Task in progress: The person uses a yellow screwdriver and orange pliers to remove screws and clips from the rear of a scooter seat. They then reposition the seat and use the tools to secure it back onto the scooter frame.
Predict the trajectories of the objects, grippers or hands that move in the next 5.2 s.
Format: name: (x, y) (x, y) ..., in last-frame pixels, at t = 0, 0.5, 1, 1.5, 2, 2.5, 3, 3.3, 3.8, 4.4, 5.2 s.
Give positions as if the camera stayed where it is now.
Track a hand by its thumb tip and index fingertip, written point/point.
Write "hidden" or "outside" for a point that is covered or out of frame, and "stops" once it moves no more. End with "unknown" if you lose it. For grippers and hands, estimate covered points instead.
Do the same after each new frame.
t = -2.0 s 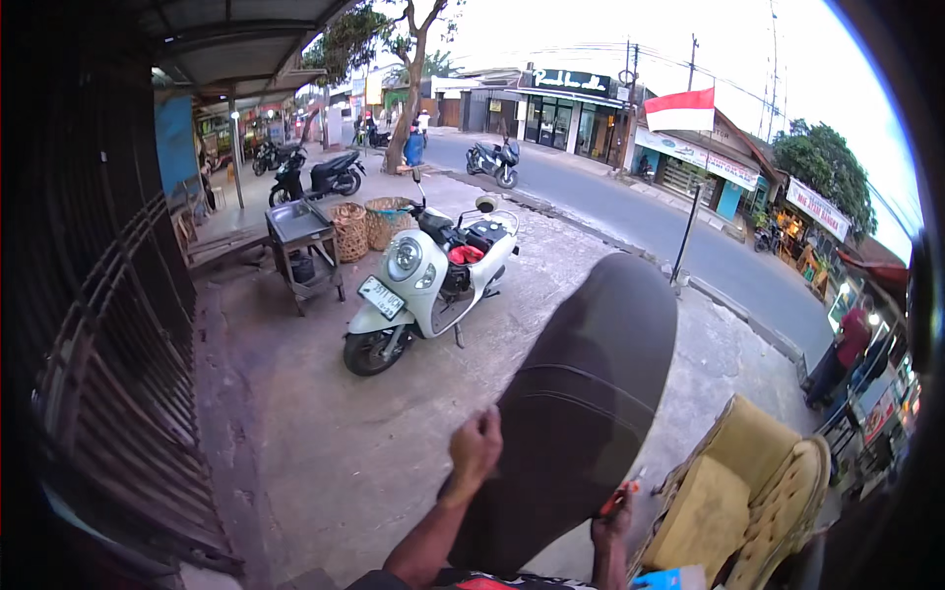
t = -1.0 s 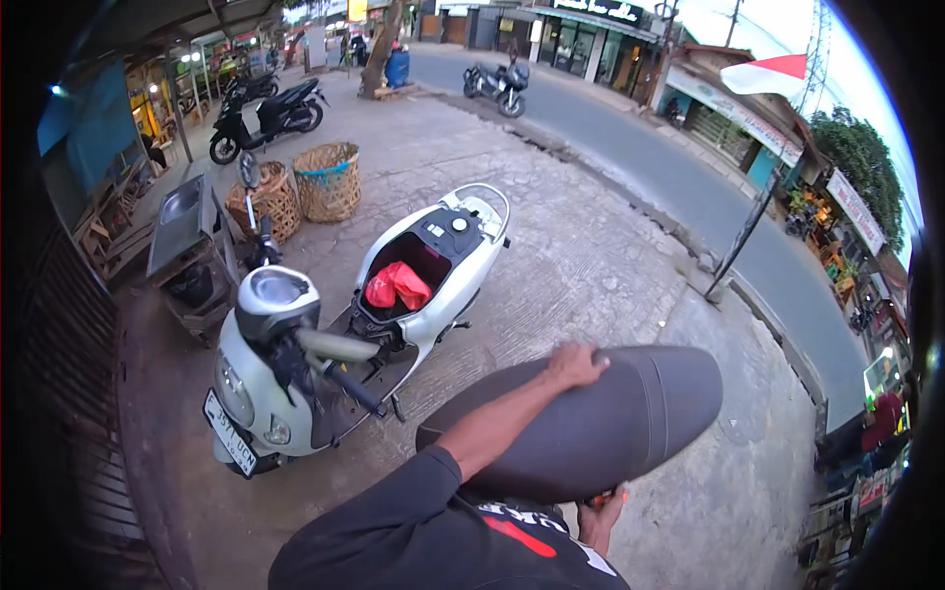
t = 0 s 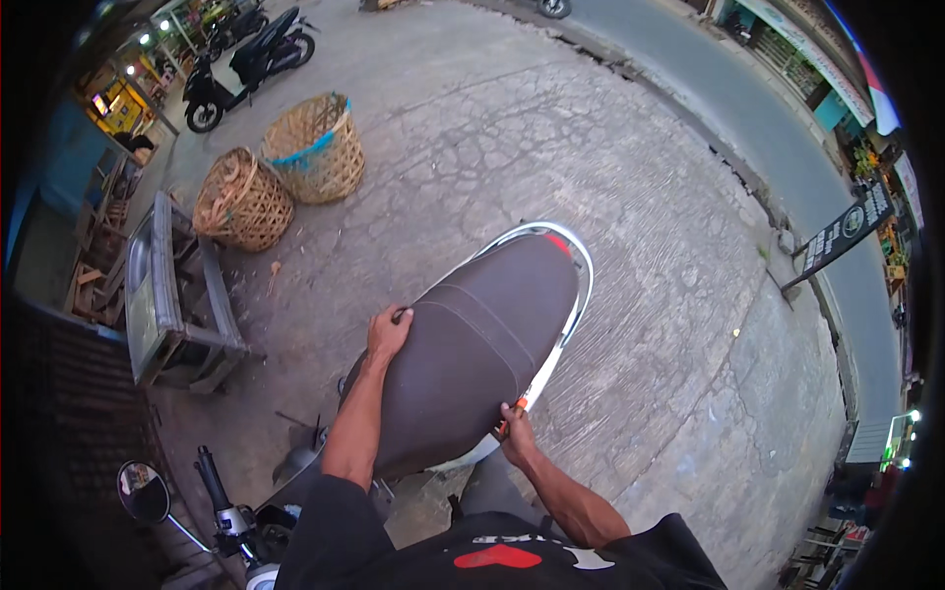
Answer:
dark brown scooter seat: (461, 351) (459, 350) (412, 398) (412, 398) (412, 398) (412, 398) (421, 404) (418, 410) (412, 429) (407, 433) (408, 442)
orange-handled pliers: (514, 414) (524, 409) (562, 532) (545, 444) (514, 450) stops
silver metal hinge pin: hidden hidden hidden hidden hidden (400, 476) (421, 471) (412, 470) (401, 469) (398, 478) (395, 467)
left hand: (410, 311)/(404, 307) (346, 375)/(335, 371) (474, 544)/(461, 547) (368, 482)/(362, 482) (374, 476)/(365, 475) (320, 453)/(315, 440) (331, 436)/(339, 420) (338, 441)/(343, 425) (389, 467)/(359, 439) (389, 462)/(366, 447) (363, 450)/(365, 436)
right hand: (500, 403)/(502, 404) (509, 414)/(511, 416) (554, 541)/(565, 532) (543, 459)/(547, 446) (491, 455)/(486, 446) (414, 482)/(412, 475) (431, 477)/(428, 471) (422, 475)/(421, 468) (414, 472)/(411, 469) (409, 480)/(410, 480) (404, 471)/(407, 472)

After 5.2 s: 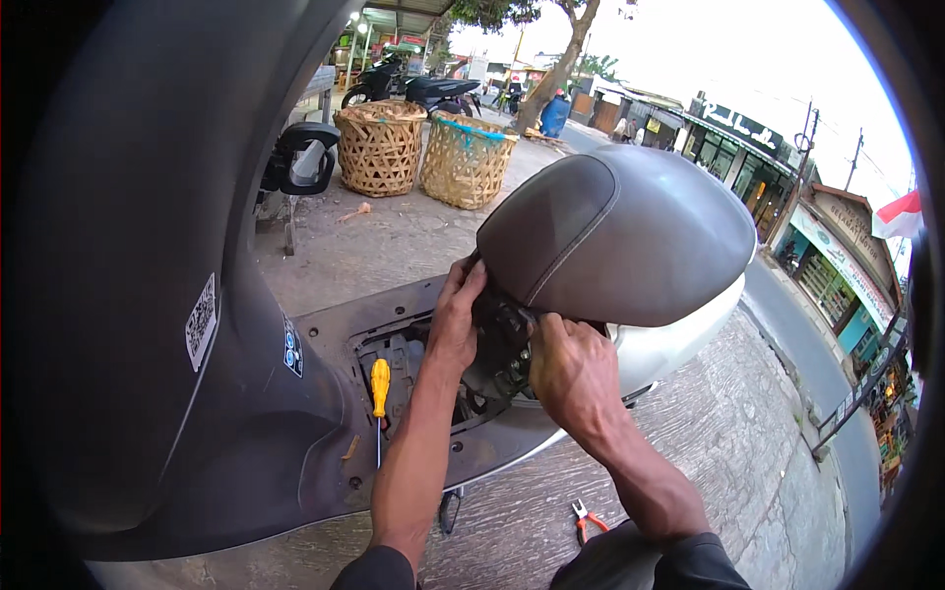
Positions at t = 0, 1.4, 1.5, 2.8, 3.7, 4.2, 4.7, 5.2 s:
yellow screwdriver: (380, 400) (380, 400) (384, 404) (640, 377) (581, 355) (610, 320) (583, 337) (586, 330)
silver metal hinge pin: (532, 317) hidden hidden (524, 327) (516, 325) (523, 329) (520, 328) (515, 328)
left hand: (481, 259)/(492, 252) (441, 319)/(429, 303) (428, 335)/(409, 317) (550, 346)/(475, 269) (544, 339)/(471, 262) (546, 348)/(467, 271) (539, 345)/(474, 267) (534, 345)/(471, 268)
right hand: (542, 337)/(550, 340) (533, 330)/(549, 339) (531, 328)/(549, 337) (647, 400)/(662, 376) (603, 401)/(602, 358) (634, 342)/(632, 335) (614, 384)/(606, 343) (618, 361)/(604, 324)

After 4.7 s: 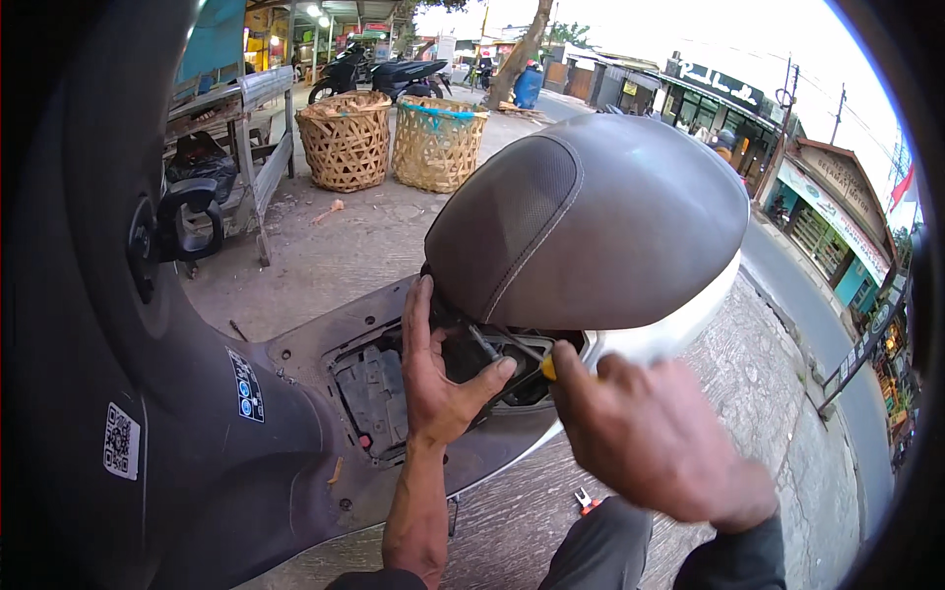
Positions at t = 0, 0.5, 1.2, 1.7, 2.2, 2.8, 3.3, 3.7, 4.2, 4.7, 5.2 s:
yellow screwdriver: (548, 364) (550, 357) (552, 382) (552, 383) (554, 372) (554, 371) (555, 370) (551, 356) (567, 377) (618, 396) (546, 61)
left hand: (507, 361)/(428, 280) (501, 361)/(425, 280) (519, 364)/(426, 282) (518, 366)/(436, 247) (521, 367)/(457, 253) (517, 367)/(455, 268) (531, 367)/(429, 262) (529, 365)/(432, 258) (538, 355)/(453, 262) (417, 312)/(418, 278) (431, 262)/(457, 260)
right hand: (589, 411)/(579, 361) (593, 382)/(577, 336) (576, 428)/(568, 367) (574, 426)/(567, 367) (587, 415)/(579, 362) (574, 410)/(572, 358) (574, 408)/(572, 362) (584, 386)/(590, 360) (591, 414)/(592, 368) (641, 420)/(645, 387) (553, 75)/(573, 63)

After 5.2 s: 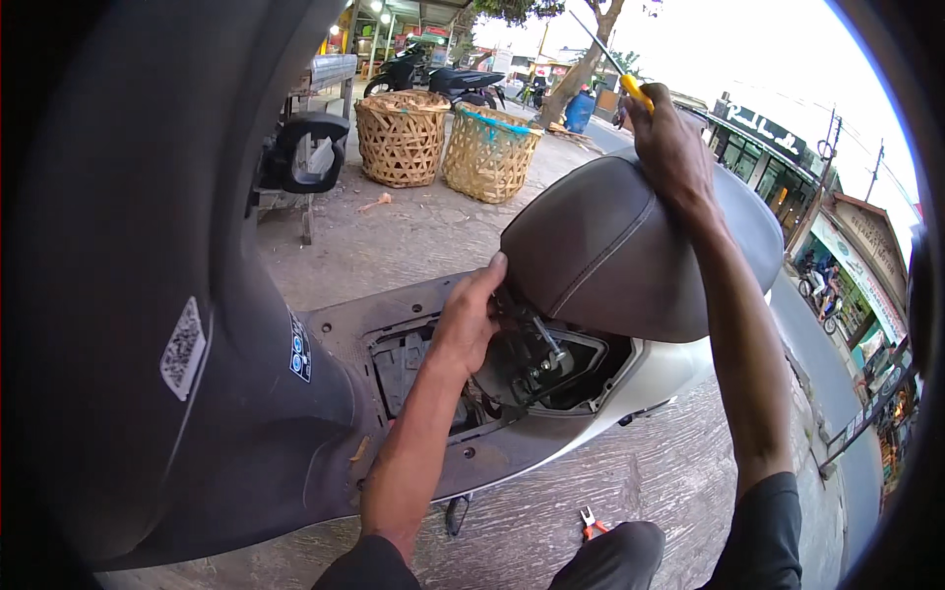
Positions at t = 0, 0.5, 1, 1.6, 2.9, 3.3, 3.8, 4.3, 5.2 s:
dark brown scooter seat: (635, 246) (653, 249) (665, 249) (682, 249) (675, 258) (656, 263) (657, 264) (644, 258) (652, 259)
orange-handled pliers: (591, 524) (591, 524) (591, 524) (591, 524) (591, 524) (591, 524) (585, 531) (591, 519) (502, 378)
yellow screwdriver: (631, 87) (690, 101) (712, 109) (660, 411) (562, 473) (397, 443) stops
left hand: (501, 254)/(520, 259) (609, 160)/(578, 183) (650, 273)/(649, 173) (647, 261)/(654, 174) (647, 231)/(645, 168) (659, 216)/(630, 156) (674, 196)/(648, 155) (659, 190)/(632, 151) (671, 184)/(649, 149)
right hand: (631, 101)/(648, 93) (692, 84)/(703, 84) (704, 122)/(710, 118) (607, 422)/(630, 425) (538, 446)/(541, 442) (439, 430)/(449, 427) (586, 562)/(606, 546) (577, 526)/(584, 517) (464, 377)/(455, 365)

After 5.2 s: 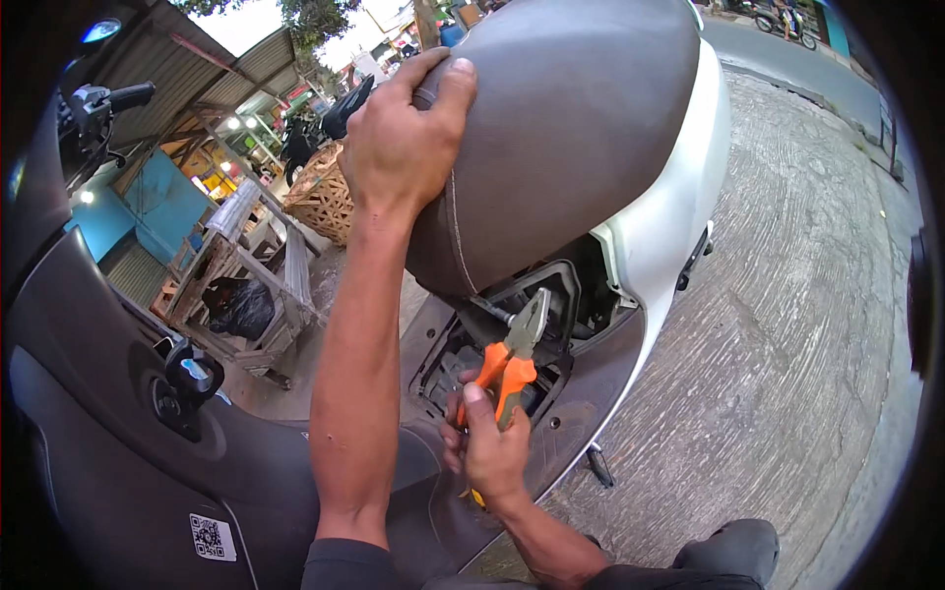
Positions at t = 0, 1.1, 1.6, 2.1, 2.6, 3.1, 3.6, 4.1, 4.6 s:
dark brown scooter seat: (554, 133) (549, 115) (563, 109) (562, 108) (552, 117) (535, 123) (530, 126) (532, 139) (539, 126)
orange-handled pliers: (511, 358) (517, 417) (485, 419) (498, 408) (492, 413) (505, 393) (516, 364) (534, 345) (512, 389)
left hand: (466, 68)/(435, 56) (498, 99)/(437, 64) (502, 95)/(442, 64) (504, 92)/(441, 65) (525, 140)/(427, 72) (512, 135)/(436, 62) (512, 131)/(438, 59) (507, 132)/(438, 81) (518, 140)/(439, 69)
right hand: (470, 389)/(464, 379) (594, 404)/(608, 376) (615, 390)/(624, 350) (619, 379)/(622, 342) (608, 404)/(608, 380) (622, 393)/(618, 359) (640, 378)/(632, 339) (637, 374)/(632, 336) (632, 393)/(627, 363)

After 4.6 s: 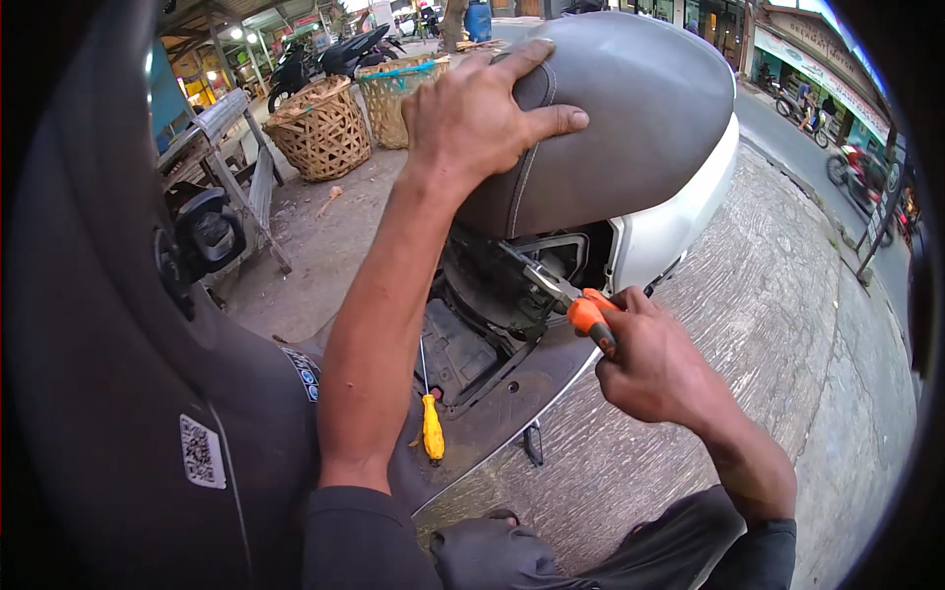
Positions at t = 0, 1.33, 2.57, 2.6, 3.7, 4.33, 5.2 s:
dark brown scooter seat: (598, 125) (613, 123) (597, 143) (603, 143) (534, 169) (540, 186) (597, 175)
orange-handled pliers: (580, 307) (571, 298) (700, 396) (702, 409) (607, 447) (586, 322) (586, 275)
silver metal hinge pin: (520, 258) (517, 258) (649, 350) (661, 373) (582, 410) (537, 273) (535, 252)
left hand: (581, 129)/(532, 47) (578, 122)/(531, 43) (562, 118)/(510, 49) (562, 115)/(509, 49) (535, 94)/(481, 39) (531, 90)/(485, 39) (552, 103)/(509, 52)
right hand: (610, 359)/(605, 336) (594, 355)/(599, 332) (713, 438)/(691, 411) (724, 445)/(705, 421) (611, 469)/(611, 444) (619, 370)/(614, 329) (643, 307)/(634, 282)

